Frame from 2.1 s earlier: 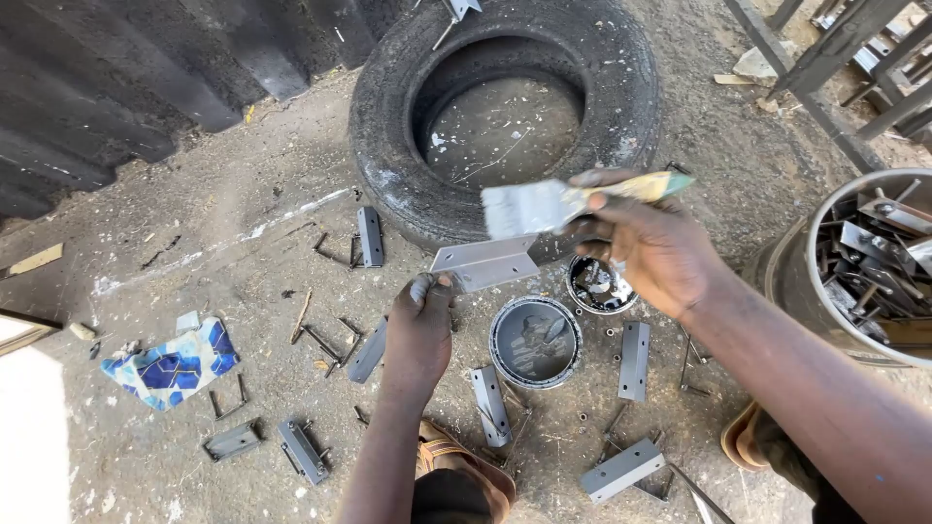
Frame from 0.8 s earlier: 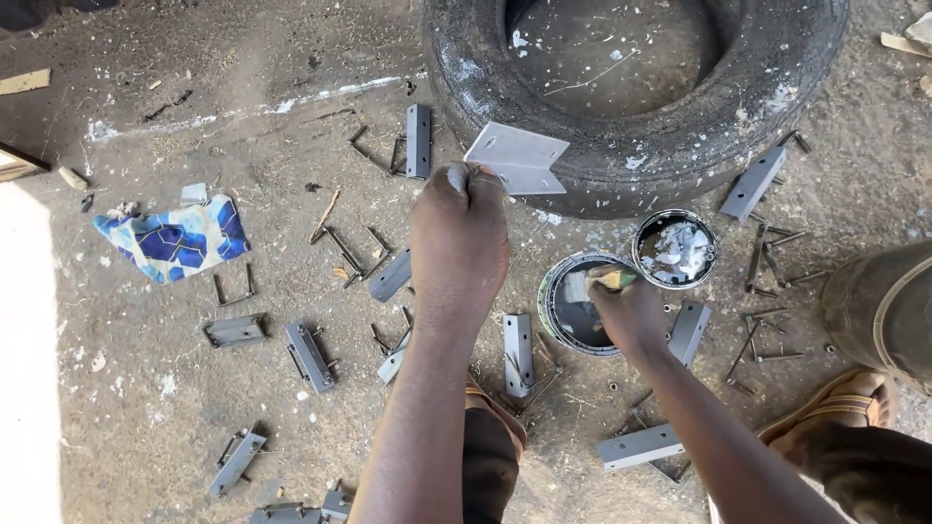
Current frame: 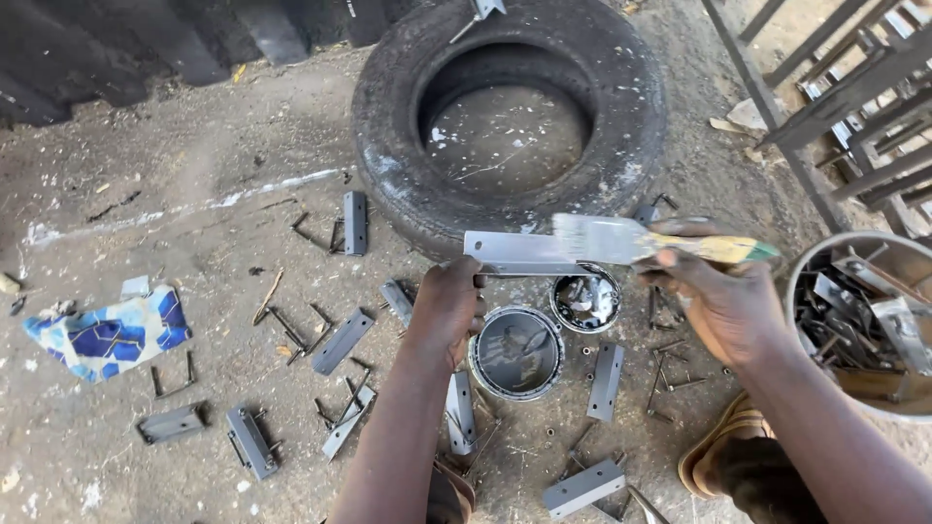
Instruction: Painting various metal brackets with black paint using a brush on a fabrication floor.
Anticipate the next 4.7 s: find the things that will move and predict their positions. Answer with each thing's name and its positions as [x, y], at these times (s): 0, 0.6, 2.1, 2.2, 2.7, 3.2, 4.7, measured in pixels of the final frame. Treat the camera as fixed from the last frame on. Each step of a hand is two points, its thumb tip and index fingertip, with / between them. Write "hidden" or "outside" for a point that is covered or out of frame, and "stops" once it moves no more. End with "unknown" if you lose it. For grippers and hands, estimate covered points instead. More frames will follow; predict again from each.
grey metal angle bracket: [521, 253] [557, 249] [544, 228] [543, 223] [539, 219] [555, 225] [559, 251]
paintbrush with green-tipped wooden handle: [658, 245] [641, 233] [634, 225] [668, 216] [712, 202] [693, 202] [624, 235]
left hand: [474, 266]/[482, 281] [514, 259]/[520, 274] [501, 246]/[504, 258] [496, 244]/[499, 252] [485, 247]/[486, 256] [499, 244]/[501, 254] [510, 249]/[518, 266]
right hand: [668, 259]/[667, 235] [639, 245]/[645, 220] [627, 241]/[636, 222] [663, 229]/[674, 213] [700, 212]/[710, 196] [684, 218]/[688, 199] [621, 257]/[621, 236]

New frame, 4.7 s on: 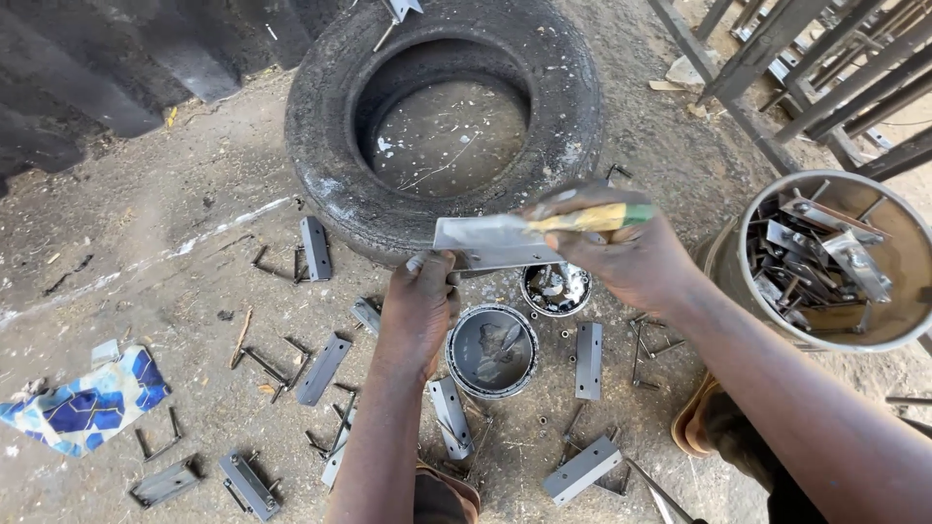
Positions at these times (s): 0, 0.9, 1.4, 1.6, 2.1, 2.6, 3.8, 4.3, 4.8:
grey metal angle bracket: [498, 247] [480, 238] [486, 240] [501, 251] [513, 277] [519, 278] [521, 252] [484, 237] [416, 229]
paintbrush with green-tipped wooden handle: [548, 224] [615, 186] [628, 189] [590, 208] [573, 225] [556, 242] [609, 190] [711, 185] [615, 258]
left hand: [449, 255]/[460, 269] [432, 257]/[440, 272] [441, 258]/[446, 273] [453, 263]/[467, 277] [475, 287]/[481, 306] [476, 281]/[484, 302] [465, 273]/[478, 287] [425, 252]/[431, 269] [375, 260]/[387, 259]
right hand: [549, 247]/[544, 226] [611, 211]/[610, 188] [615, 215]/[613, 196] [579, 231]/[571, 211] [571, 245]/[547, 230] [562, 265]/[540, 252] [587, 201]/[583, 180] [673, 171]/[672, 170] [598, 274]/[598, 270]

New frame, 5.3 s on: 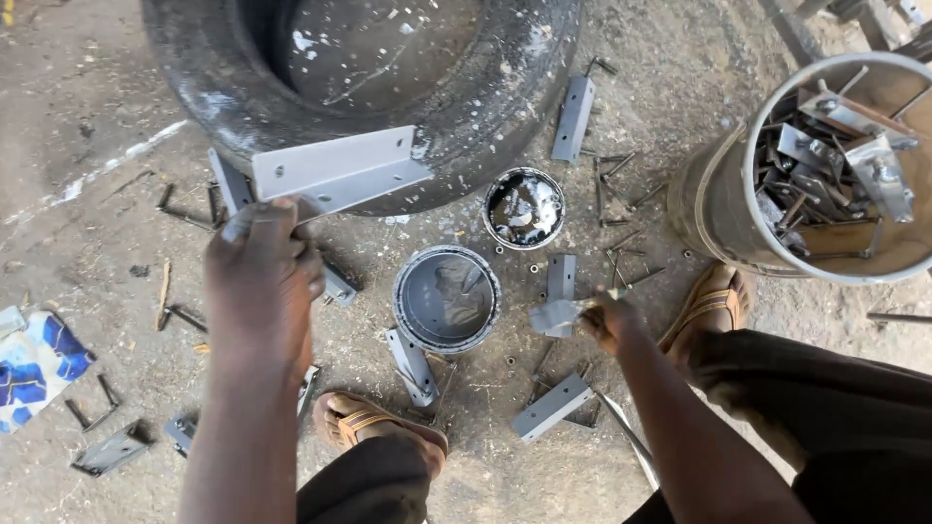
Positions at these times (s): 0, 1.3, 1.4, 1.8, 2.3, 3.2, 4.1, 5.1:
grey metal angle bracket: [341, 172] [476, 177] [497, 184] [538, 216] [548, 211] [535, 205] [550, 225] [534, 240]
metal strip with two long bolts: [616, 277] [691, 46] [694, 29] [697, 76] [709, 62] [589, 149] [637, 183] [615, 206]
left hand: [297, 213]/[316, 215] [387, 211]/[389, 209] [393, 219]/[395, 216] [435, 237]/[410, 195] [427, 250]/[455, 240] [422, 235]/[418, 200] [457, 245]/[460, 234] [474, 250]/[464, 265]
right hand: [594, 290]/[606, 303] [687, 103]/[682, 93] [721, 96]/[703, 88] [684, 135]/[631, 119] [684, 119]/[632, 114] [676, 155]/[605, 138] [583, 149]/[624, 209] [553, 174]/[535, 187]

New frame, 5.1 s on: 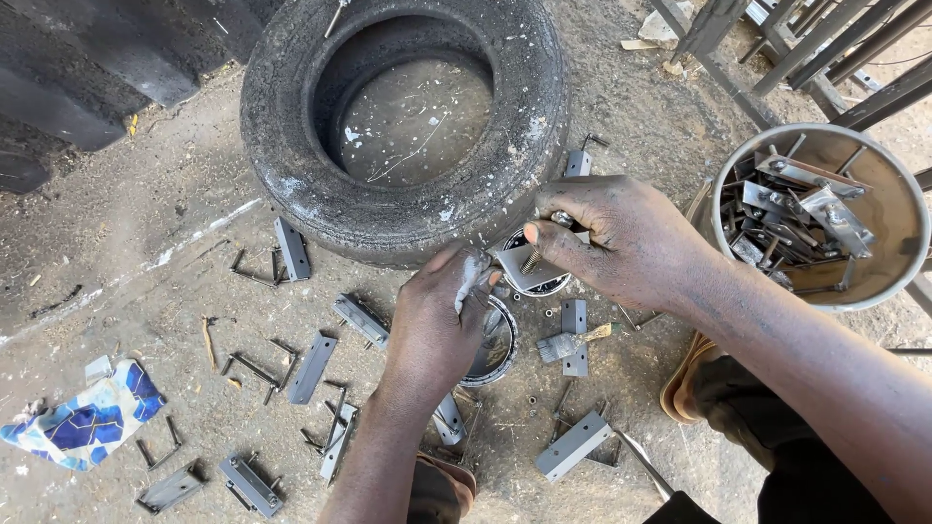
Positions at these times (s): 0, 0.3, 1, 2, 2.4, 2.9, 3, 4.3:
grey metal angle bracket: [530, 266] [536, 268] [531, 242] [517, 282] [546, 272] [548, 277] [550, 275] [534, 272]
metal strip with two long bolts: [556, 227] [564, 228] [528, 191] [535, 227] [550, 215] [559, 201] [568, 192] [592, 173]
left hand: [487, 275]/[481, 287] [497, 279]/[489, 291] [474, 260]/[481, 270] [453, 257]/[458, 273] [482, 264]/[475, 285] [477, 270]/[470, 282] [480, 271]/[472, 285] [473, 263]/[455, 290]
right hand: [537, 218]/[527, 229] [539, 217]/[536, 233] [565, 242]/[530, 174] [564, 269]/[540, 227] [553, 218]/[541, 226] [559, 200]/[543, 215] [574, 201]/[565, 213] [583, 169]/[558, 177]

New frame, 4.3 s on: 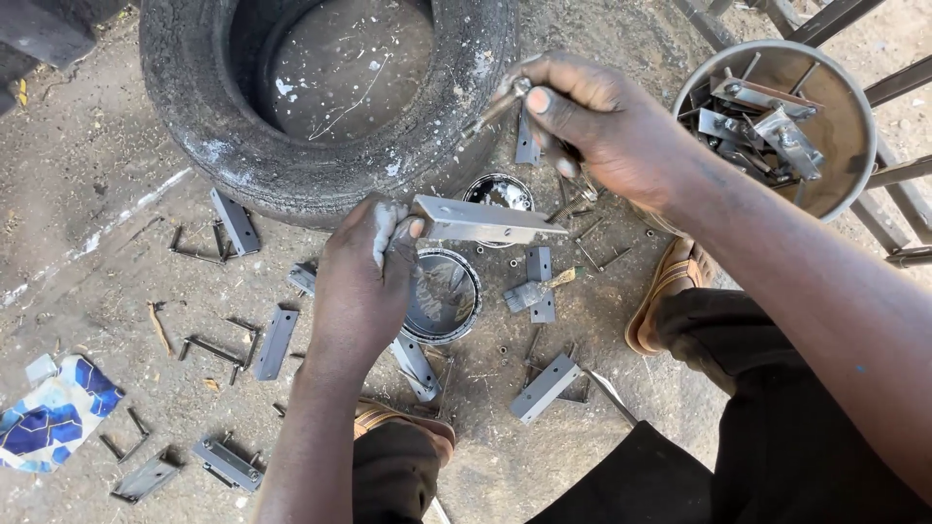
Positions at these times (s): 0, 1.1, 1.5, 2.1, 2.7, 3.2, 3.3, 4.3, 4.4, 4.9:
grey metal angle bracket: [484, 221] [400, 226] [484, 235] [440, 237] [455, 220] [456, 229] [456, 228] [409, 202] stops
metal strip with two long bolts: [536, 105] [620, 168] [620, 95] [492, 130] [492, 151] [475, 176] [475, 177] [403, 132] [407, 133] [400, 147]
left hand: [415, 218]/[400, 248] [350, 216]/[355, 244] [417, 229]/[419, 235] [365, 211]/[376, 224] [376, 197]/[392, 213] [380, 199]/[395, 210] [379, 200]/[393, 212] [307, 183]/[330, 196] [311, 184]/[332, 207] [309, 189]/[325, 202]
right hand: [526, 100]/[500, 112] [599, 128]/[548, 139] [590, 88]/[564, 70] [463, 120]/[456, 123] [467, 144]/[454, 151] [450, 174]/[442, 179] [456, 172]/[443, 180] [505, 218]/[485, 133] [511, 221]/[486, 129] [488, 206]/[480, 164]

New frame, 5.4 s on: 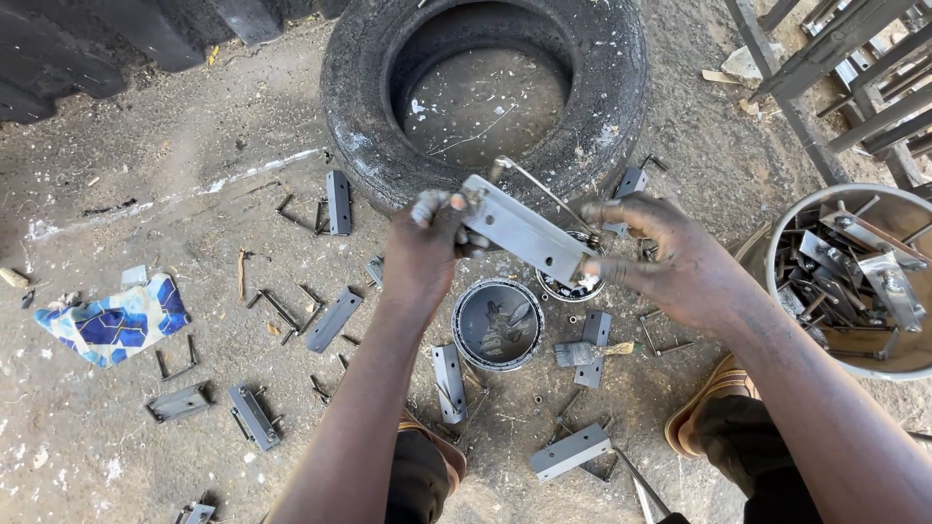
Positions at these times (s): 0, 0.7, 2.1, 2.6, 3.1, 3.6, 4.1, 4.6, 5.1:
grey metal angle bracket: [527, 233] [559, 235] [539, 206] [549, 210] [558, 222] [585, 254] [496, 307] [459, 298] [436, 275]
paintbrush with green-tipped wooden handle: [594, 352] [594, 352] [594, 352] [594, 352] [594, 352] [594, 352] [594, 352] [589, 355] [605, 327]
metal strip with two long bolts: [542, 191] [577, 186] [545, 182] [553, 183] [561, 203] [587, 239] [502, 318] [473, 284] [444, 264]
left hand: [455, 205]/[464, 218] [498, 200]/[511, 221] [460, 199]/[473, 210] [465, 212]/[473, 216] [512, 255]/[488, 235] [506, 275]/[518, 272] [499, 303]/[499, 295] [453, 294]/[457, 288] [424, 272]/[424, 269]
right hand: [597, 270]/[595, 221] [581, 222]/[587, 191] [598, 235]/[603, 248] [611, 231]/[614, 245] [612, 234]/[618, 250] [635, 254]/[645, 265] [651, 230]/[659, 241] [608, 351]/[611, 336] [618, 334]/[621, 323]

